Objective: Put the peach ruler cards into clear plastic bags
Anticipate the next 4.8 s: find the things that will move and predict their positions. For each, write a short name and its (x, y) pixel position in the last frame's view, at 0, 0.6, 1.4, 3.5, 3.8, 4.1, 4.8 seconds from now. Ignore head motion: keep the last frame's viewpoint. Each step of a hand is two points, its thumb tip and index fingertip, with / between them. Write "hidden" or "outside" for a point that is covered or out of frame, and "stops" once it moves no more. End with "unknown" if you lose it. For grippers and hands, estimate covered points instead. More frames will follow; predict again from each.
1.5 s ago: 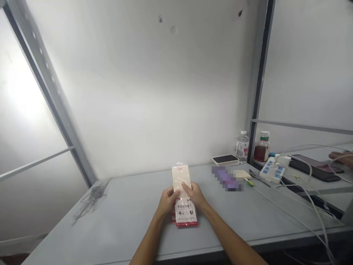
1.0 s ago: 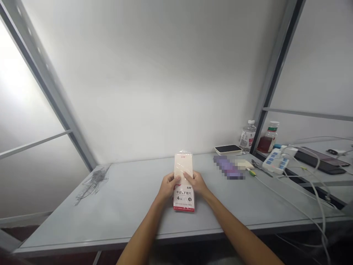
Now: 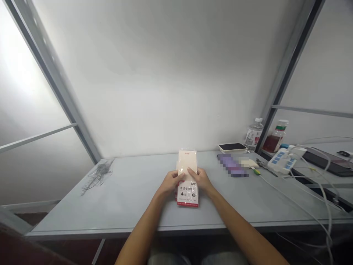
clear plastic bag: (188, 177) (187, 178) (184, 176) (184, 182) (183, 182) (183, 181) (189, 177)
left hand: (185, 174)/(185, 179) (184, 174)/(184, 179) (183, 172)/(182, 177) (181, 177)/(174, 182) (177, 179)/(175, 185) (177, 176)/(177, 183) (181, 174)/(184, 175)

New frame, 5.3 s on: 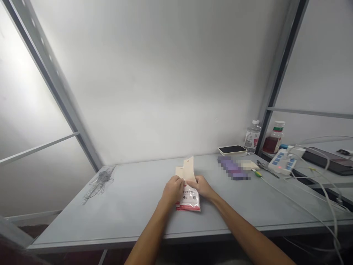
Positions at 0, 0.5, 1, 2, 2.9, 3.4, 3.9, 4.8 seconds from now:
peach ruler card with red and white label: (190, 183) (187, 184) (187, 179) (158, 185) stops
peach ruler card with red and white label: (183, 188) (183, 188) (183, 188) (183, 188) (190, 178) (190, 182) (190, 184) (188, 189)
clear plastic bag: (190, 183) (186, 184) (188, 178) (205, 181) stops
clear plastic bag: hidden hidden hidden (183, 184) (189, 178) (189, 181) (190, 184) (189, 188)
left hand: (182, 182)/(184, 187) (179, 179)/(182, 185) (176, 175)/(179, 176) (183, 184)/(176, 183) (179, 179)/(179, 182) (182, 181)/(183, 182) (181, 185)/(187, 182) (183, 183)/(184, 193)
right hand: (186, 182)/(187, 185) (183, 184)/(183, 186) (186, 176)/(183, 181) (198, 175)/(197, 169) (188, 175)/(188, 174) (186, 182)/(185, 185) (188, 185)/(188, 189) (188, 188)/(188, 193)

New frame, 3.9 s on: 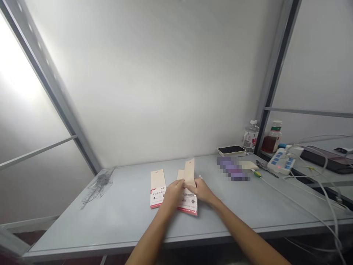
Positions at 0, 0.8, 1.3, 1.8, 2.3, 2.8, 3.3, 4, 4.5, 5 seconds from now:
peach ruler card with red and white label: (189, 186) (187, 191) (187, 191) (188, 189) (188, 189) (188, 189) (187, 184) (159, 187) stops
clear plastic bag: (189, 185) (188, 190) (188, 191) (188, 189) (188, 188) (188, 189) (188, 182) (205, 181) stops
left hand: (180, 187)/(186, 184) (182, 185)/(183, 195) (182, 190)/(182, 197) (183, 187)/(185, 189) (182, 185)/(185, 193) (181, 185)/(183, 187) unknown
right hand: (187, 187)/(187, 191) (187, 190)/(187, 195) (187, 191)/(189, 197) (186, 188)/(188, 193) (187, 188)/(187, 193) (184, 188)/(186, 193) (187, 180)/(185, 185) (206, 175)/(208, 172) (188, 181)/(187, 184) (187, 183)/(186, 187)

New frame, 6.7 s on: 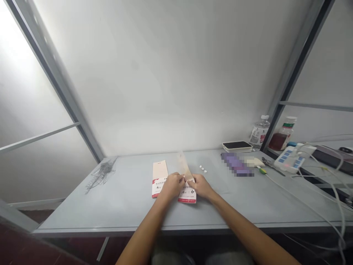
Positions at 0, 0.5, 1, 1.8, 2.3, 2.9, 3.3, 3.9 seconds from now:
peach ruler card with red and white label: (186, 179) (187, 176) (188, 170) (187, 171) (179, 166) (162, 176) stops
clear plastic bag: (186, 177) (187, 174) (189, 169) (188, 170) (194, 166) (200, 174) stops
left hand: (183, 179)/(185, 185) (182, 174)/(184, 175) (180, 169)/(182, 172) (178, 169)/(180, 170) (170, 165)/(173, 171) (172, 169)/(173, 176) (178, 175)/(174, 179) (169, 179)/(155, 175)
right hand: (189, 182)/(187, 185) (186, 178)/(184, 180) (190, 169)/(188, 173) (191, 169)/(189, 176) (197, 164)/(192, 172) (195, 171)/(193, 174) (198, 170)/(198, 173) (204, 172)/(209, 176)

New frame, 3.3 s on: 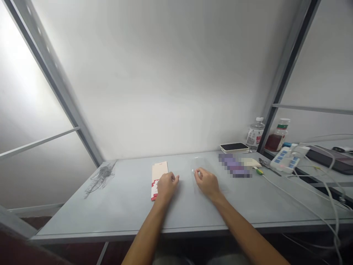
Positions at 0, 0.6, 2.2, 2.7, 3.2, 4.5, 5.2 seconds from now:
peach ruler card with red and white label: (160, 180) (161, 181) (175, 169) (181, 168) (176, 168) (167, 165) (167, 163)
clear plastic bag: (200, 176) (200, 175) (192, 184) (192, 188) (194, 191) (192, 182) (189, 184)
left hand: (177, 178)/(173, 181) (168, 182)/(154, 178) (178, 174)/(172, 161) (186, 177)/(180, 163) (181, 175)/(175, 161) (172, 169)/(161, 158) (173, 170)/(164, 160)
right hand: (197, 172)/(197, 176) (203, 174)/(208, 178) (187, 177)/(182, 176) (187, 181)/(185, 181) (187, 187)/(183, 186) (186, 179)/(186, 180) (185, 179)/(182, 178)

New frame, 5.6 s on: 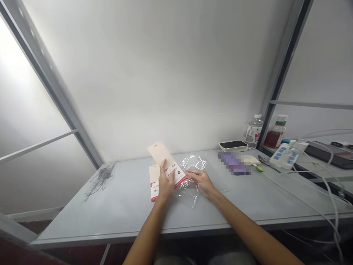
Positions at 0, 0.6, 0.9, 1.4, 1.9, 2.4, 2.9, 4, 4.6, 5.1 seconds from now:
peach ruler card with red and white label: (167, 165) (179, 171) (184, 177) (184, 179) (183, 194) (184, 198) (186, 203) (185, 199) (184, 202) (179, 196)
clear plastic bag: (190, 181) (193, 178) (196, 179) (196, 180) (196, 190) (196, 192) (197, 195) (199, 193) (199, 194) (190, 192)
left hand: (173, 170)/(165, 160) (183, 178)/(173, 162) (186, 185)/(175, 164) (179, 174)/(176, 166) (176, 173)/(177, 174) (173, 170)/(175, 172) (170, 172)/(172, 173) (175, 172)/(175, 174) (175, 173)/(175, 176) (172, 170)/(164, 166)
right hand: (188, 173)/(186, 172) (189, 173)/(186, 172) (190, 172)/(189, 171) (188, 175)/(187, 173) (184, 185)/(182, 182) (184, 190)/(179, 181) (185, 189)/(181, 180) (185, 180)/(183, 171) (185, 182)/(182, 171) (182, 187)/(180, 181)

